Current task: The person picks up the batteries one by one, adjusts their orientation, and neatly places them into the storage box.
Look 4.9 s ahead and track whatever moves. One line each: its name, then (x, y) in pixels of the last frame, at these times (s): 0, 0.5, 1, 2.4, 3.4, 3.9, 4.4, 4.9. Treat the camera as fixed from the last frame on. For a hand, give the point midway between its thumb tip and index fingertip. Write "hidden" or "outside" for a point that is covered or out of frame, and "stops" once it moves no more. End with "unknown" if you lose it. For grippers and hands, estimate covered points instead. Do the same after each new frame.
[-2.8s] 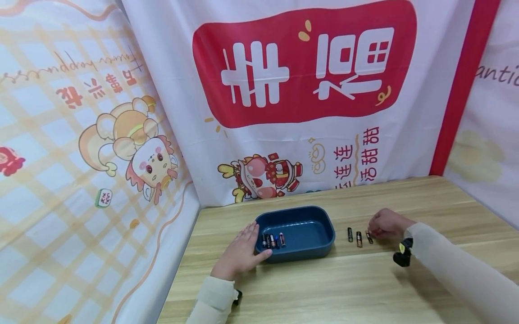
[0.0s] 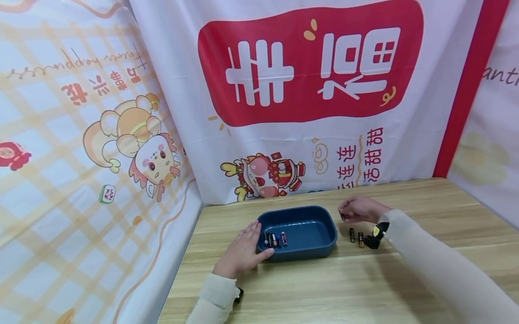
small black and copper battery: (343, 217) (332, 216) (324, 217) (299, 225) (289, 232) (288, 236) stops
right hand: (335, 210) (325, 209) (316, 211) (292, 220) (281, 227) (282, 230) stops

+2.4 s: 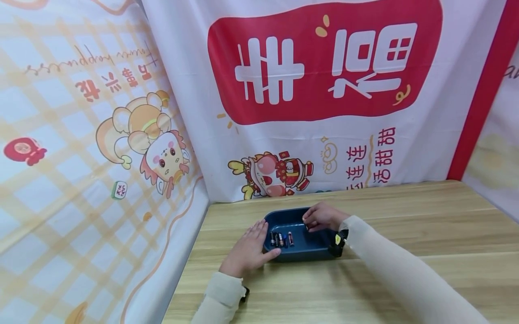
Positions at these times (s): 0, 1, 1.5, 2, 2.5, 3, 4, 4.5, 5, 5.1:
small black and copper battery: (307, 225) (296, 232) (295, 236) stops
right hand: (300, 220) (288, 226) (289, 230) (288, 232) (287, 234) (287, 234) (294, 228) (301, 224) (314, 217) (317, 216)

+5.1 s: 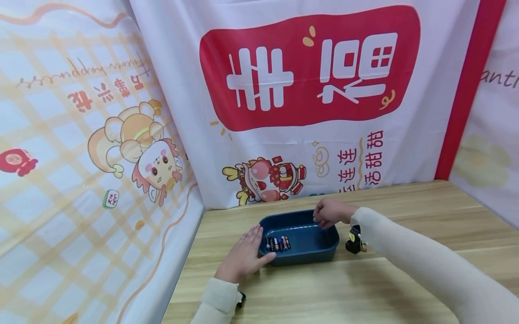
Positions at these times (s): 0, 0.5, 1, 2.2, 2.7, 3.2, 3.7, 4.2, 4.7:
black and gold battery: (363, 241) (363, 241) (363, 241) (363, 243) (361, 243) (360, 243) (362, 242) (359, 236) (355, 225)
right hand: (310, 218) (329, 213) (343, 216) (358, 235) (358, 239) (354, 239) (356, 237) (354, 232) (350, 223)

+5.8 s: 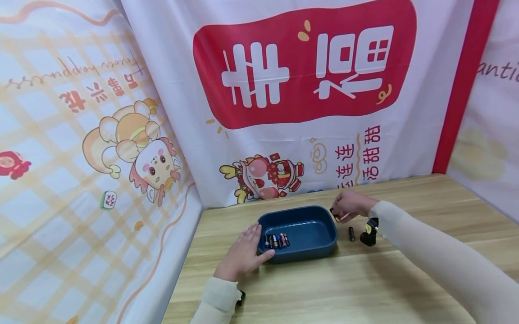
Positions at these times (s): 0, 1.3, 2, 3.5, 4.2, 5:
black and gold battery: (335, 214) (305, 224) (294, 232) (290, 239) stops
right hand: (328, 211) (298, 219) (287, 227) (283, 234) (285, 233) (299, 223)

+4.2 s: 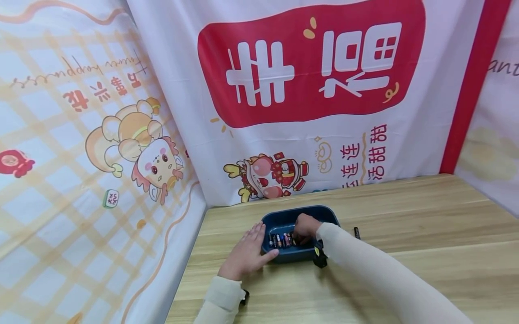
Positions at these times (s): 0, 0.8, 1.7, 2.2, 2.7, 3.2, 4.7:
right hand: (289, 233) (303, 223) (336, 218) (347, 220) (354, 223) (356, 227) (346, 231)

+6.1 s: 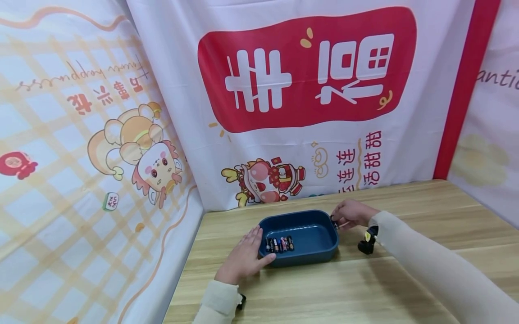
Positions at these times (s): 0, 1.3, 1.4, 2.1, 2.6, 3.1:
black battery: (334, 222) (311, 228) (309, 230) (301, 241) (298, 244) (296, 243)
right hand: (328, 217) (304, 222) (302, 224) (294, 233) (291, 237) (291, 238)

